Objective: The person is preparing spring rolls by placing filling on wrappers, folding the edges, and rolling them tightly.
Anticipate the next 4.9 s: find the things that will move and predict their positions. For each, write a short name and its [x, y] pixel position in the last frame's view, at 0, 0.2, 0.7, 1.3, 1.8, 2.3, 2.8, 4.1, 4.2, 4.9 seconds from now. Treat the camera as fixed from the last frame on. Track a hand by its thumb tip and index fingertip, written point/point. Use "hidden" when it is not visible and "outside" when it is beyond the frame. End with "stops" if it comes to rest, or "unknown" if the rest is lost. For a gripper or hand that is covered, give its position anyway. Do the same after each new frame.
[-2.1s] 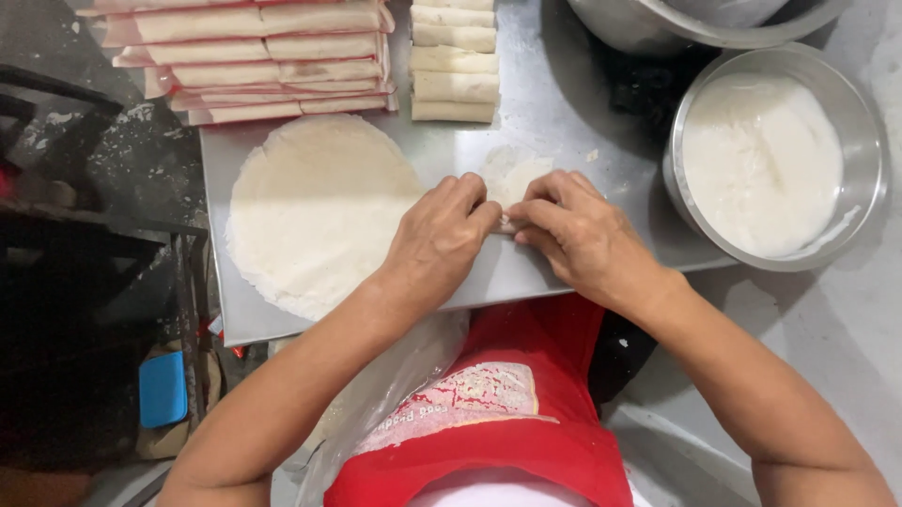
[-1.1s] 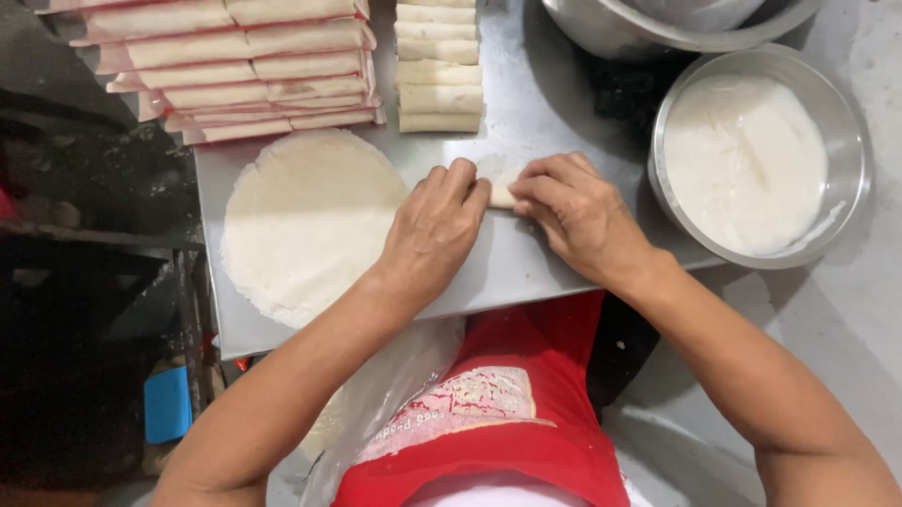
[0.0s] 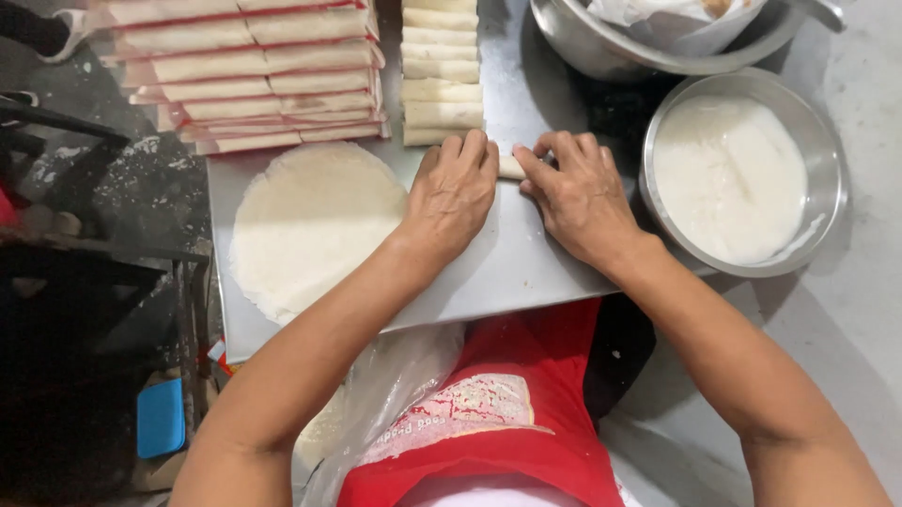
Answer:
spring roll: [509, 168] [511, 169] [514, 183] [487, 185] [491, 190] [492, 216] [462, 83] outside outside outside
left hand: [484, 168]/[487, 152] [488, 162]/[498, 152] [495, 202]/[514, 182] [469, 186]/[501, 194] [467, 188]/[494, 176] [460, 223]/[471, 202] [387, 162]/[379, 125] [378, 169]/[381, 139] [395, 149]/[395, 114] [409, 130]/[425, 68]
right hand: [523, 181]/[516, 159] [525, 196]/[526, 153] [528, 186]/[542, 157] [656, 34]/[649, 77] [610, 78]/[605, 11] [506, 247]/[484, 195] [486, 99]/[485, 78] [466, 22]/outside [474, 70]/[457, 43] [497, 49]/[483, 19]

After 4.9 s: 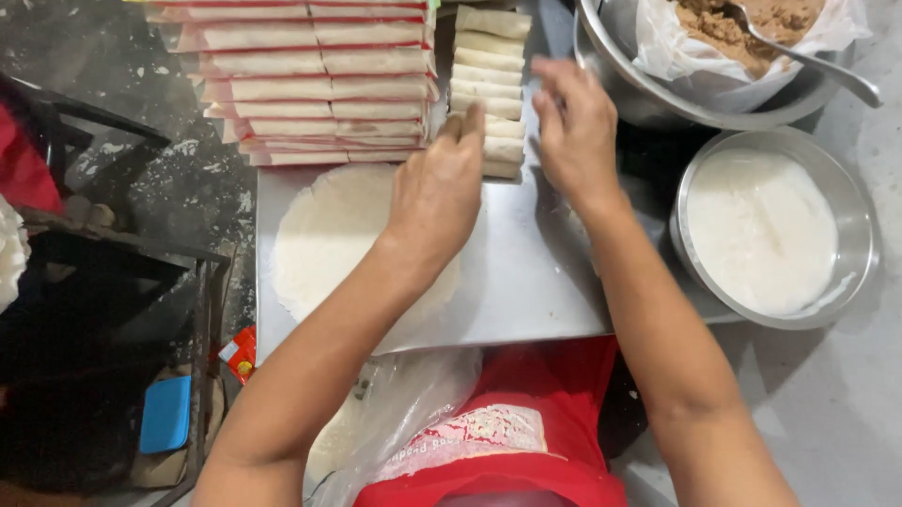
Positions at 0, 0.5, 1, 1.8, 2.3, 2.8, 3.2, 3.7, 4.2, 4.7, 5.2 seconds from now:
thin spring roll wrapper: [365, 253] [365, 253] [365, 253] [361, 259] [364, 261] [371, 262] [388, 268] [540, 225] [522, 269] [519, 282] [519, 282]
left hand: [453, 166]/[473, 111] [511, 63]/[509, 32] [501, 70]/[514, 37] [255, 296]/[239, 269] [324, 316]/[256, 252] [308, 315]/[261, 248] [336, 245]/[328, 228] [280, 233]/[270, 221] [476, 323]/[461, 293] [496, 340]/[501, 355] [491, 340]/[492, 354]
right hand: [541, 99]/[532, 72] [532, 45]/[532, 8] [542, 90]/[535, 31] [348, 352]/[350, 327] [332, 326]/[336, 297] [403, 249]/[393, 244] [377, 286]/[391, 233] [548, 195]/[539, 194] [596, 247]/[605, 198] [657, 270]/[685, 247] [497, 271]/[528, 203]

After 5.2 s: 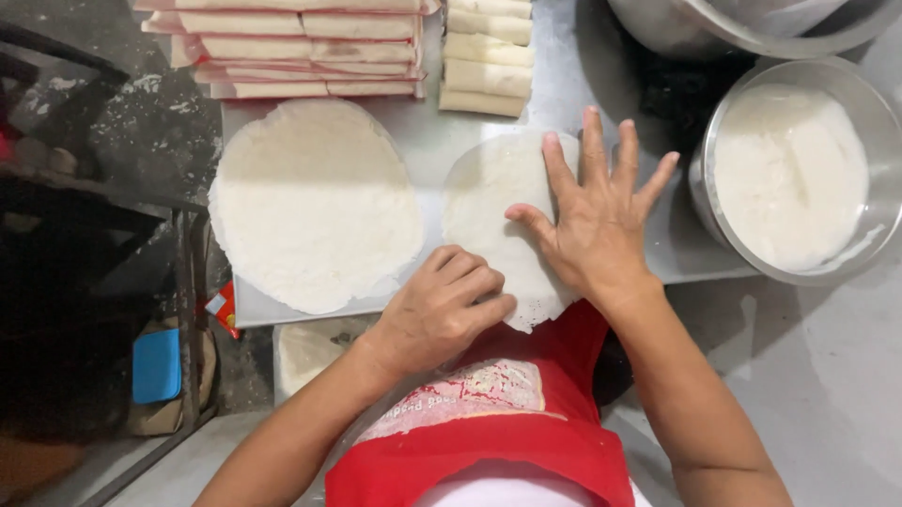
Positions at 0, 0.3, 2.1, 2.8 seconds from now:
right hand: [505, 216]/[540, 138] [502, 212]/[538, 143] outside [687, 291]/[635, 267]

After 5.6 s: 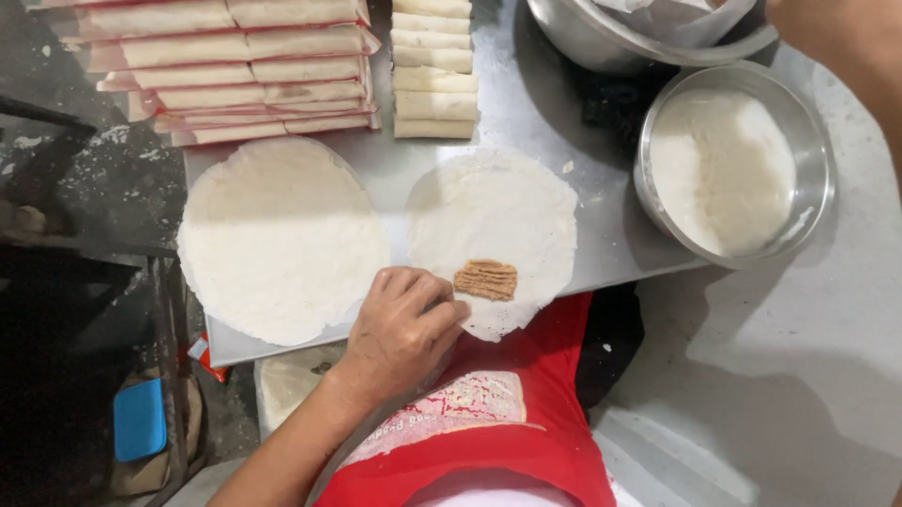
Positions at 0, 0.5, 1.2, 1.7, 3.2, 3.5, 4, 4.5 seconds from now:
thin spring roll wrapper: [493, 239] [504, 215] [489, 237] [500, 235] [489, 222] [487, 215] [487, 201] [491, 181]
left hand: [465, 318]/[460, 316] [469, 211]/[457, 209] [481, 274]/[471, 280] [487, 253]/[497, 250] [468, 240]/[469, 239] [465, 225]/[462, 232] [457, 209]/[459, 214] [450, 176]/[456, 185]

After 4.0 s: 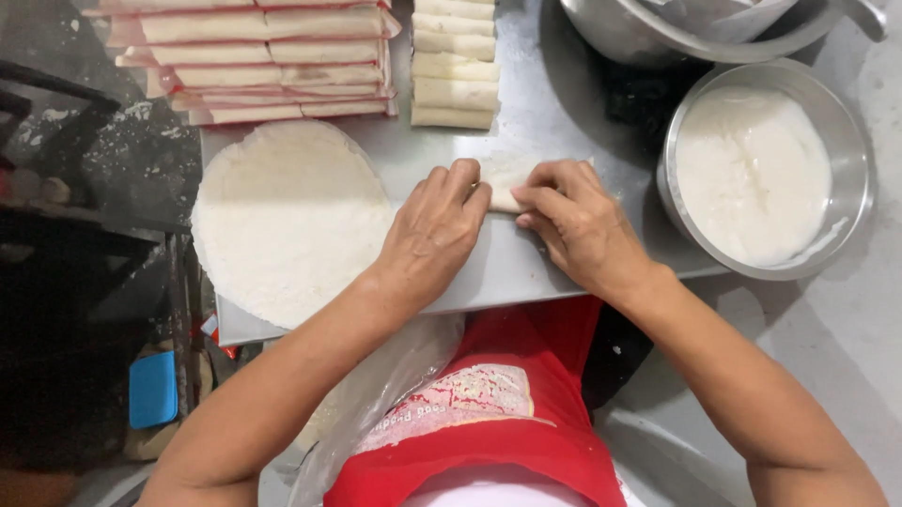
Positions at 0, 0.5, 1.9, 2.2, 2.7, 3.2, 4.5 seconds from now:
thin spring roll wrapper: [505, 193] [508, 174] outside outside hidden hidden hidden
thin spring roll wrapper: [296, 223] [296, 223] [296, 223] [296, 223] [322, 222] [353, 211] [463, 175]
left hand: [474, 201]/[475, 205] [468, 166]/[474, 176] [388, 184]/[399, 139] [331, 226]/[348, 194] [233, 230]/[210, 190] [330, 228]/[310, 188] [265, 216]/[284, 183]
right hand: [523, 204]/[517, 202] [535, 166]/[523, 170] outside outside [388, 168]/[363, 153] [351, 229]/[349, 223] [500, 164]/[491, 154]

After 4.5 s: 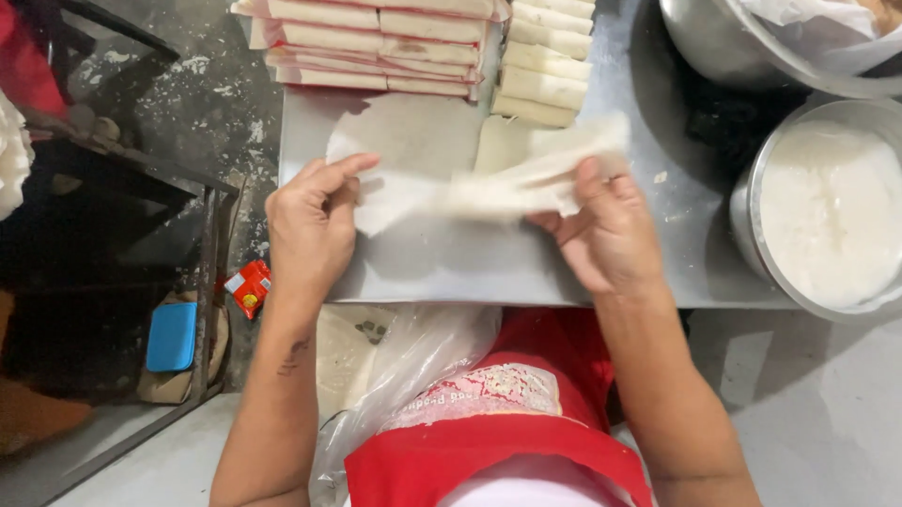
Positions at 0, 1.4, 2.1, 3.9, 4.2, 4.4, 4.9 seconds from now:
thin spring roll wrapper: [536, 176] [583, 230] [574, 240] [574, 240] [574, 240] [574, 240] [581, 231]
thin spring roll wrapper: [402, 162] [374, 184] stops
metal fork: hidden hidden hidden hidden hidden outside [647, 297]
left hand: [348, 187]/[375, 157] [532, 293]/[538, 306] [538, 295]/[542, 307] [535, 293]/[544, 316] [533, 294]/[548, 311] [527, 290]/[548, 308] [544, 263]/[548, 279]
right hand: [586, 171]/[576, 159] [726, 252]/[742, 222] [540, 222]/[577, 152] unknown

